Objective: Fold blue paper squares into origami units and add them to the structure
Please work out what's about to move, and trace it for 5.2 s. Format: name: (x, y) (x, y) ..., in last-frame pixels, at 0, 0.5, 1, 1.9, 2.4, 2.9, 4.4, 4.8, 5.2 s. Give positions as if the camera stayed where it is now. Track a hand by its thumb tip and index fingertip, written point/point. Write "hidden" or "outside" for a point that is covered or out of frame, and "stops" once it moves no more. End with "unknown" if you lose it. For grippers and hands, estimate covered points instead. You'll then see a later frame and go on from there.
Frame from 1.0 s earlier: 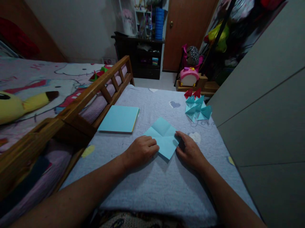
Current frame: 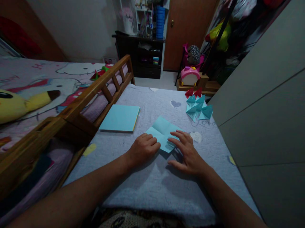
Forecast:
left hand: (159, 146)/(155, 150) (155, 145)/(157, 146) (158, 146)/(157, 148) (156, 142)/(158, 136) (155, 141)/(157, 134) (155, 140)/(157, 133) (154, 139)/(154, 133) (154, 138)/(155, 134) (156, 139)/(158, 139)
right hand: (172, 156)/(168, 142) (184, 148)/(177, 147) (177, 149)/(176, 147) (176, 148)/(176, 150) (178, 146)/(179, 150) stops

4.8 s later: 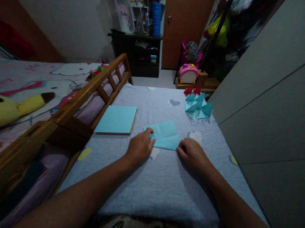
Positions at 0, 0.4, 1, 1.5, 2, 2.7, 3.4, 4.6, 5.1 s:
left hand: (153, 140)/(153, 135) (155, 140)/(157, 140) (162, 166)/(168, 148) (163, 169)/(166, 148) (163, 168)/(167, 147) (161, 167)/(166, 148) (161, 167)/(166, 148) (155, 169)/(157, 146) (145, 163)/(148, 145)
right hand: (179, 148)/(180, 152) (179, 148)/(180, 152) (182, 150)/(182, 153) (188, 152)/(186, 151) (167, 167)/(163, 151) (169, 171)/(167, 154) (176, 173)/(173, 156) (165, 166)/(162, 152) (157, 163)/(155, 149)

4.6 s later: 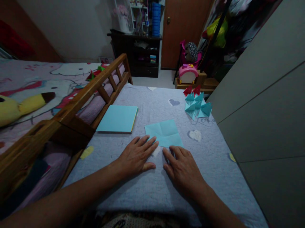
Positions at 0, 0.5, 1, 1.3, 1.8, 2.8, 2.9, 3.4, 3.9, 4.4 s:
left hand: (156, 166)/(158, 144) (146, 161)/(149, 143) (149, 160)/(151, 145) (147, 160)/(150, 146) (147, 158)/(148, 146) (152, 151)/(159, 140) (155, 151)/(164, 138) (158, 145)/(161, 148) (153, 143)/(159, 143) (157, 145)/(160, 144)
right hand: (166, 164)/(163, 150) (158, 161)/(156, 147) (156, 160)/(157, 147) (167, 161)/(168, 151) (183, 163)/(182, 155) (178, 152)/(177, 145) (176, 150)/(176, 146) (181, 154)/(173, 143) (181, 150)/(173, 139) (174, 148)/(173, 143)

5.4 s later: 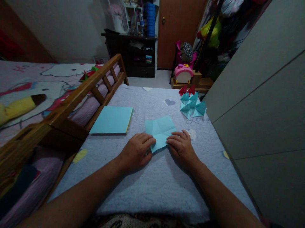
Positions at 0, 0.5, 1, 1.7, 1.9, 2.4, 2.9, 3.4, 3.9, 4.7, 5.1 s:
left hand: (150, 150)/(156, 145) (152, 144)/(152, 146) (152, 138)/(150, 140) (153, 137)/(149, 140) (153, 137)/(149, 140) (153, 136)/(149, 139) (153, 135)/(150, 137) (153, 135)/(150, 137) (153, 134)/(149, 137) (152, 134)/(150, 135) (153, 134)/(153, 131)
right hand: (169, 144)/(165, 144) (174, 143)/(172, 144) (176, 143)/(175, 144) (177, 143)/(177, 144) (177, 143)/(177, 144) (178, 143)/(178, 145) stops

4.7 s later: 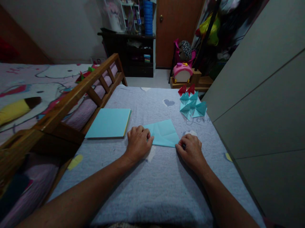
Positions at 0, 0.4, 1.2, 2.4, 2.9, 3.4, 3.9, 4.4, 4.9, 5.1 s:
left hand: (151, 137)/(149, 138) (152, 137)/(152, 133) (155, 144)/(155, 139) (154, 142)/(155, 137) stops
right hand: (178, 144)/(179, 148) (178, 145)/(179, 148) (178, 145)/(179, 148) (180, 146)/(180, 148) (183, 146)/(183, 147) (189, 148)/(183, 144) (178, 144)/(178, 147) (176, 147)/(167, 140) (172, 153)/(161, 144) (178, 156)/(168, 147)

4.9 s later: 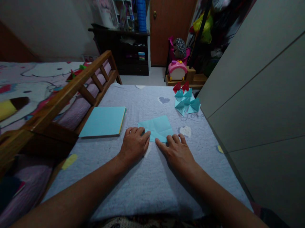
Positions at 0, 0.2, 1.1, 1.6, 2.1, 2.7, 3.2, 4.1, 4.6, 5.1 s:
left hand: (148, 138)/(150, 134) (148, 138)/(151, 134) (148, 138)/(150, 134) (148, 139)/(150, 134) (153, 145)/(156, 141) (142, 154)/(141, 142) (147, 152)/(146, 142) (149, 146)/(153, 137) (154, 142)/(157, 144) (147, 142)/(150, 144)
right hand: (167, 148)/(157, 140) (174, 150)/(164, 142) (185, 153)/(173, 144) (190, 152)/(180, 146) (161, 153)/(157, 144) (155, 155)/(151, 142) (156, 154)/(154, 143) (170, 144)/(169, 139) (169, 149)/(163, 140) (170, 148)/(163, 139)

